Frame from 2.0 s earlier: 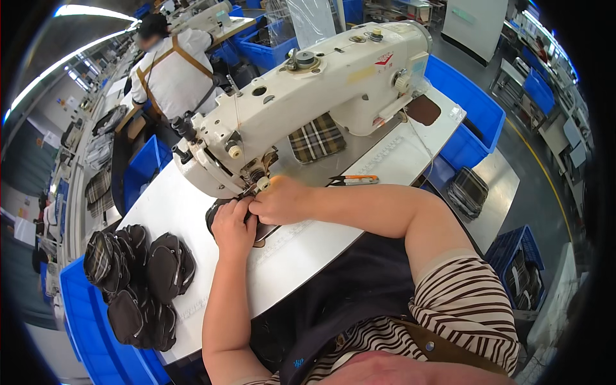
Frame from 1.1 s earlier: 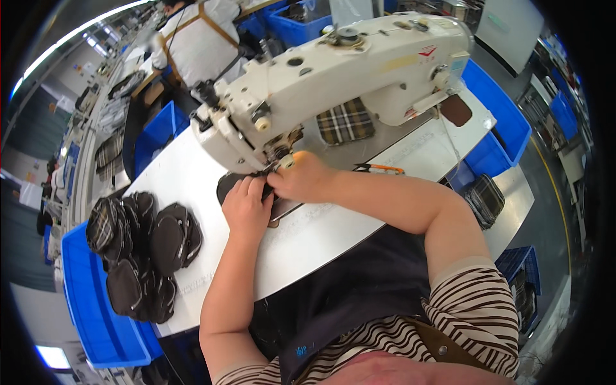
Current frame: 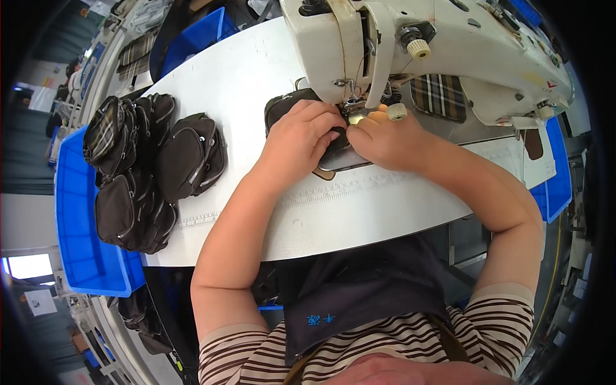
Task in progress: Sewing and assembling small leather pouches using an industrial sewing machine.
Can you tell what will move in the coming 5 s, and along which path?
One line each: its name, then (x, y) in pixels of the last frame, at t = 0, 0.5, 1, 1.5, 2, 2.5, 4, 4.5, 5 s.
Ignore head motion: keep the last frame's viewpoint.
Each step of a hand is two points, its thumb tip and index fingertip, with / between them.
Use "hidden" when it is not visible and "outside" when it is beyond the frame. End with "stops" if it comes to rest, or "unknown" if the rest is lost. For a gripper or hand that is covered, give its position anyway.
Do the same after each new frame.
dark brown zippered pouch: (304, 123) (307, 137) (305, 138) (305, 133) (301, 126) (303, 125) (303, 137) (299, 127) (297, 124)
left hand: (333, 134)/(340, 125) (329, 141)/(341, 131) (324, 145)/(340, 136) (325, 147)/(343, 134) (322, 141)/(338, 125) (329, 129)/(338, 120) (328, 130)/(331, 119) (323, 126)/(327, 119) (325, 122)/(327, 115)
right hand: (358, 137)/(361, 135) (368, 164)/(359, 155) (367, 166)/(364, 160) (370, 164)/(359, 155) (370, 153)/(356, 142) (369, 153)/(353, 141) (366, 149)/(347, 137) (365, 152)/(343, 136) (365, 147)/(346, 130)

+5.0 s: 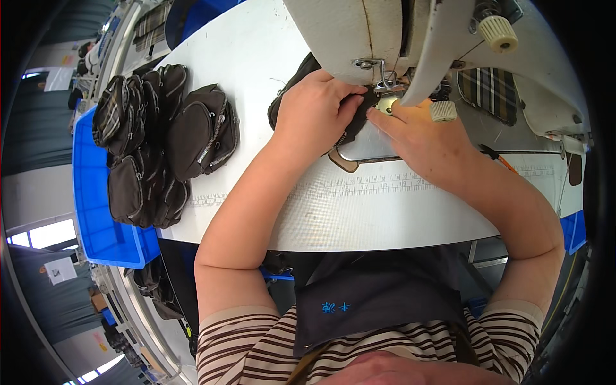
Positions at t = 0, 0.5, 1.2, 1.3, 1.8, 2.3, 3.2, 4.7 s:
dark brown zippered pouch: (321, 100) (337, 122) (332, 121) (333, 123) (334, 119) (334, 120) (340, 135) (336, 120)
left hand: (354, 100)/(357, 92) (368, 135)/(364, 106) (362, 117)/(366, 97) (362, 117)/(366, 97) (368, 156)/(369, 108) (354, 150)/(372, 113) (369, 133)/(368, 110) (347, 147)/(369, 127)
right hand: (398, 134)/(378, 112) (402, 134)/(385, 120) (400, 133)/(386, 121) (400, 132)/(385, 119) (405, 131)/(386, 117) (400, 154)/(391, 143) (408, 151)/(397, 141) (406, 162)/(394, 151)

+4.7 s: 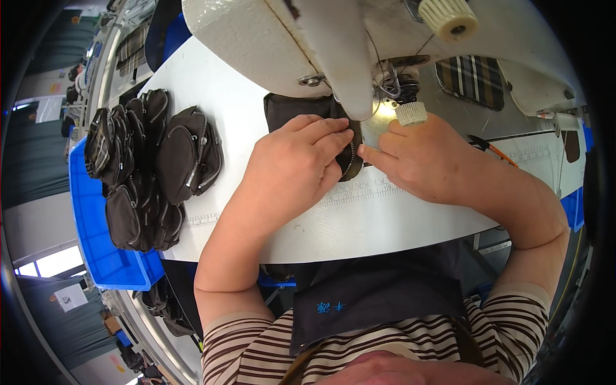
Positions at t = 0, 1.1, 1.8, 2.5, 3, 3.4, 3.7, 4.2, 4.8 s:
dark brown zippered pouch: (314, 130) (316, 131) (312, 113) (310, 113) (309, 114) (308, 116) (308, 113) (305, 105) (300, 103)
left hand: (327, 157)/(348, 133) (332, 160)/(353, 135) (328, 139)/(348, 114) (337, 138)/(352, 106) (337, 136)/(356, 109) (340, 138)/(351, 121) (338, 145)/(352, 128) (345, 138)/(355, 121) (339, 137)/(349, 119)
right hand: (390, 164)/(377, 154) (389, 161)/(380, 152) (393, 153)/(369, 137) (385, 144)/(358, 128) (384, 149)/(363, 133) (383, 153)/(365, 141) (383, 156)/(373, 146) (389, 148)/(376, 137) (383, 146)/(359, 132)

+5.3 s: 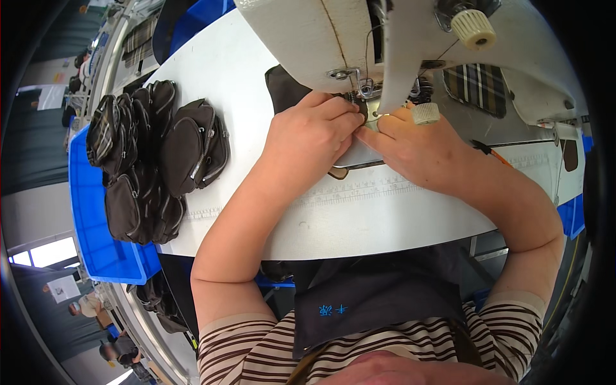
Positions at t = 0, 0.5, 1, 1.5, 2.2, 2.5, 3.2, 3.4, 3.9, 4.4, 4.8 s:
dark brown zippered pouch: (308, 100) (302, 96) (301, 90) (300, 100) (302, 107) (305, 112) (306, 117) (311, 114) (307, 114) stops
left hand: (348, 127)/(361, 117) (348, 126)/(356, 110) (341, 128)/(354, 111) (347, 132)/(356, 113) (352, 132)/(345, 109) (353, 139)/(340, 111) (332, 135)/(336, 113) (318, 132)/(335, 126) (331, 136)/(328, 121) (321, 135)/(345, 124) (322, 128)/(333, 113)
right hand: (388, 147)/(365, 131) (390, 140)/(370, 125) (387, 140)/(367, 125) (390, 143)/(372, 128) (390, 136)/(376, 122) (387, 136)/(366, 124) (389, 142)/(360, 126) (386, 141)/(358, 126) (384, 142)/(359, 129) stops

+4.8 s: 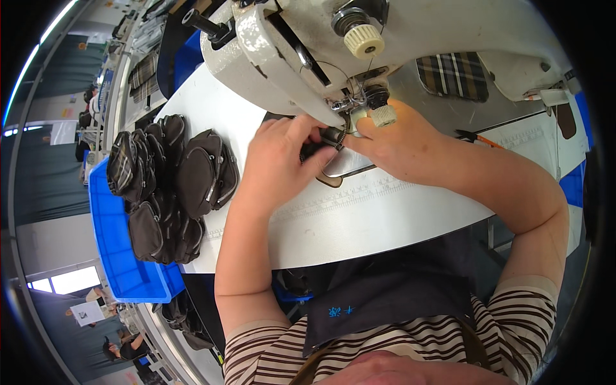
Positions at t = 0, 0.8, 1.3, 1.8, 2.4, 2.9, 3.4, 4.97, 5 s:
dark brown zippered pouch: (298, 137) (297, 136) (306, 141) (306, 141) (304, 138) (306, 139) (310, 142) (304, 138) (304, 137)
left hand: (315, 144)/(321, 129) (332, 134)/(338, 123) (342, 146)/(349, 131) (339, 156)/(348, 136) (341, 151)/(352, 127) (339, 158)/(347, 141) (348, 158)/(352, 145) (344, 143)/(348, 127) (340, 141)/(346, 126)
right hand: (371, 147)/(353, 141) (368, 147)/(349, 141) (381, 148)/(373, 144) (379, 160)/(366, 154) (385, 147)/(371, 141) (378, 163)/(360, 156) (383, 161)/(372, 157) (382, 141)/(368, 134) (382, 141)/(367, 133)

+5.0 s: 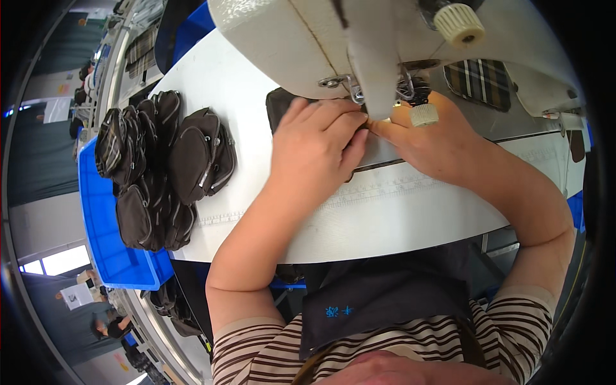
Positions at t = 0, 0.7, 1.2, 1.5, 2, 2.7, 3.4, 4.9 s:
dark brown zippered pouch: (314, 123) (314, 124) (314, 123) (316, 123) (314, 125) (309, 120) (311, 123) (328, 138)
left hand: (354, 132)/(362, 116) (348, 142)/(354, 123) (341, 126)/(348, 111) (354, 138)/(360, 131) (357, 141)/(362, 132) (354, 129)/(359, 118) (355, 128)/(359, 118) (357, 127)/(358, 111)
right hand: (397, 135)/(382, 126) (388, 149)/(375, 140) (386, 149)/(369, 136) (388, 158)/(378, 148) (391, 159)/(376, 147) (392, 145)/(373, 132) (392, 143)/(377, 133) (396, 131)/(388, 125)

